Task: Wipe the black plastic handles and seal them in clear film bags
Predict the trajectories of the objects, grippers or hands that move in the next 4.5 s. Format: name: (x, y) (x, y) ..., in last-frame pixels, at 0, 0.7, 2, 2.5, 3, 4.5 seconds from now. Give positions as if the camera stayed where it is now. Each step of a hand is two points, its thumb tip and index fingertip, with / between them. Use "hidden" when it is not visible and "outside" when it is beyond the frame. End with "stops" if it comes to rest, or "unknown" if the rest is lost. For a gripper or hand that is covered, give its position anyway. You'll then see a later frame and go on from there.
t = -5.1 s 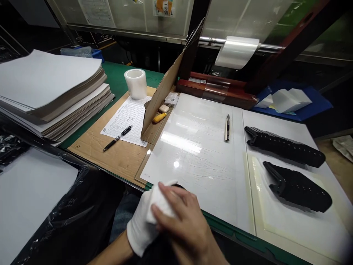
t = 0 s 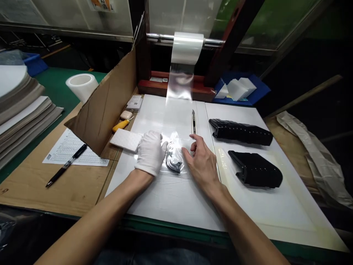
white sponge pad: (126, 140) (126, 140) (168, 182) outside (160, 217) (156, 208)
black plastic handle: hidden (239, 205) (136, 220) (143, 222) (134, 248) (133, 242)
left hand: (165, 140)/(163, 142) (263, 186)/(240, 170) (145, 216)/(149, 203) (144, 247)/(147, 220) (140, 248)/(144, 224) (118, 216)/(144, 202)
right hand: (184, 148)/(187, 136) (270, 252)/(256, 232) (155, 217)/(150, 188) outside/(124, 259) (149, 247)/(136, 235) (158, 234)/(136, 225)

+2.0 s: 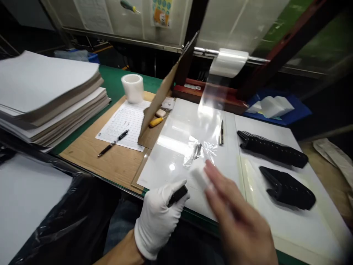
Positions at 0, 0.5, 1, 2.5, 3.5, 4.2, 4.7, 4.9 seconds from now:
white sponge pad: (200, 175) (170, 233) (188, 203) (184, 197) (204, 223) (197, 207) (197, 193) (196, 192)
black plastic handle: (178, 195) (179, 200) (166, 220) (169, 214) (178, 209) (179, 203) (178, 210) (179, 208)
left hand: (187, 194)/(187, 186) (181, 218)/(181, 200) (173, 221)/(173, 205) (163, 189)/(175, 188) (171, 196)/(178, 195) (173, 189)/(177, 189) (183, 200)/(181, 227) (186, 213)/(182, 224)
right hand: (203, 192)/(201, 170) (186, 233)/(177, 216) (186, 219)/(177, 206) (193, 213)/(179, 199) (207, 216)/(196, 196) (199, 213)/(192, 192) (198, 208)/(187, 191) (196, 208)/(186, 190)

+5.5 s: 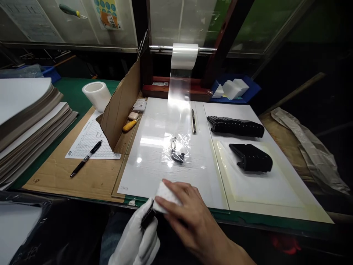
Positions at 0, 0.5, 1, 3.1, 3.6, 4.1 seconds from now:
white sponge pad: (165, 197) (157, 208) (148, 201) hidden (144, 143) (144, 143)
black plastic handle: (148, 218) hidden hidden outside outside (209, 191)
left hand: (155, 202)/(158, 228) (170, 212)/(166, 212) unknown
right hand: (174, 204)/(161, 189) (164, 234)/(152, 214) (153, 216)/(139, 205) (272, 210)/(266, 204) (280, 216)/(279, 208) unknown

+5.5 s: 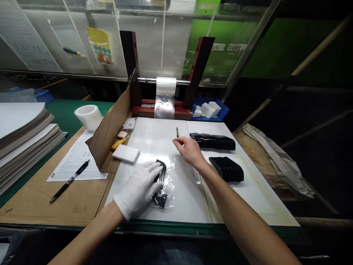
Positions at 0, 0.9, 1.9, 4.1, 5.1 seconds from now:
black plastic handle: (159, 196) (157, 188) (157, 188) outside hidden
black plastic handle: (162, 173) (163, 172) (163, 172) outside hidden
clear film bag: (164, 184) (161, 180) (160, 176) outside hidden
cream utility knife: (178, 135) (167, 135) (178, 146) stops
left hand: (157, 186)/(158, 183) (158, 143)/(159, 125) unknown
right hand: (173, 162)/(172, 163) (168, 134)/(167, 134) (174, 151)/(173, 148) unknown

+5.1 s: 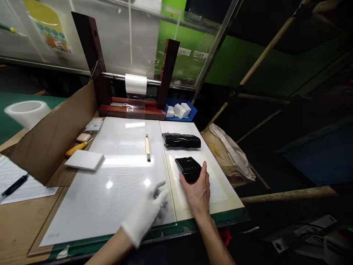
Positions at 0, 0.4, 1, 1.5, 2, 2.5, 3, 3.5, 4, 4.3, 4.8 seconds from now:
white sponge pad: (85, 160) (85, 160) (85, 160) (124, 176) (94, 251) outside (97, 239) (113, 214) (86, 239) (89, 241) (108, 224)
black plastic handle: hidden (170, 179) (46, 246) (65, 231) (79, 237) (90, 241) outside (80, 256) outside outside outside
left hand: (176, 179)/(168, 173) (168, 172)/(173, 187) (26, 261)/(49, 247) (79, 220)/(81, 206) (83, 251)/(90, 228) outside/(86, 243) outside/(84, 238) (80, 263)/(87, 236) (44, 246)/(87, 222) (51, 240)/(89, 219) (69, 233)/(94, 220)
right hand: (182, 171)/(205, 160) (203, 190)/(209, 182) (73, 204)/(80, 196) (101, 192)/(104, 173) (87, 256)/(65, 244) outside/(66, 253) (87, 249)/(74, 241) (99, 233)/(87, 224) (88, 244)/(61, 242) (99, 237)/(73, 232) (108, 233)/(94, 215)

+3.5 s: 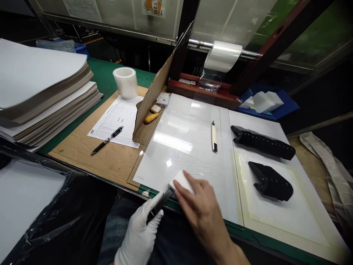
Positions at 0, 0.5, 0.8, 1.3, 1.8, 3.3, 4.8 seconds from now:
white sponge pad: (181, 185) (163, 193) (164, 196) (176, 191) (186, 214) (176, 199) (162, 187)
black plastic handle: (161, 204) (155, 212) (157, 212) (164, 211) (160, 201) (161, 213) hidden
left hand: (162, 209)/(164, 192) (143, 185)/(160, 180) (147, 183)/(161, 178) (162, 186)/(169, 182) (164, 196)/(166, 187) (171, 201)/(169, 221) unknown
right hand: (180, 197)/(172, 185) (173, 201)/(160, 190) (180, 201)/(166, 187) (184, 200)/(176, 180) (190, 214)/(174, 196) (189, 206)/(175, 188) (165, 205)/(153, 191)

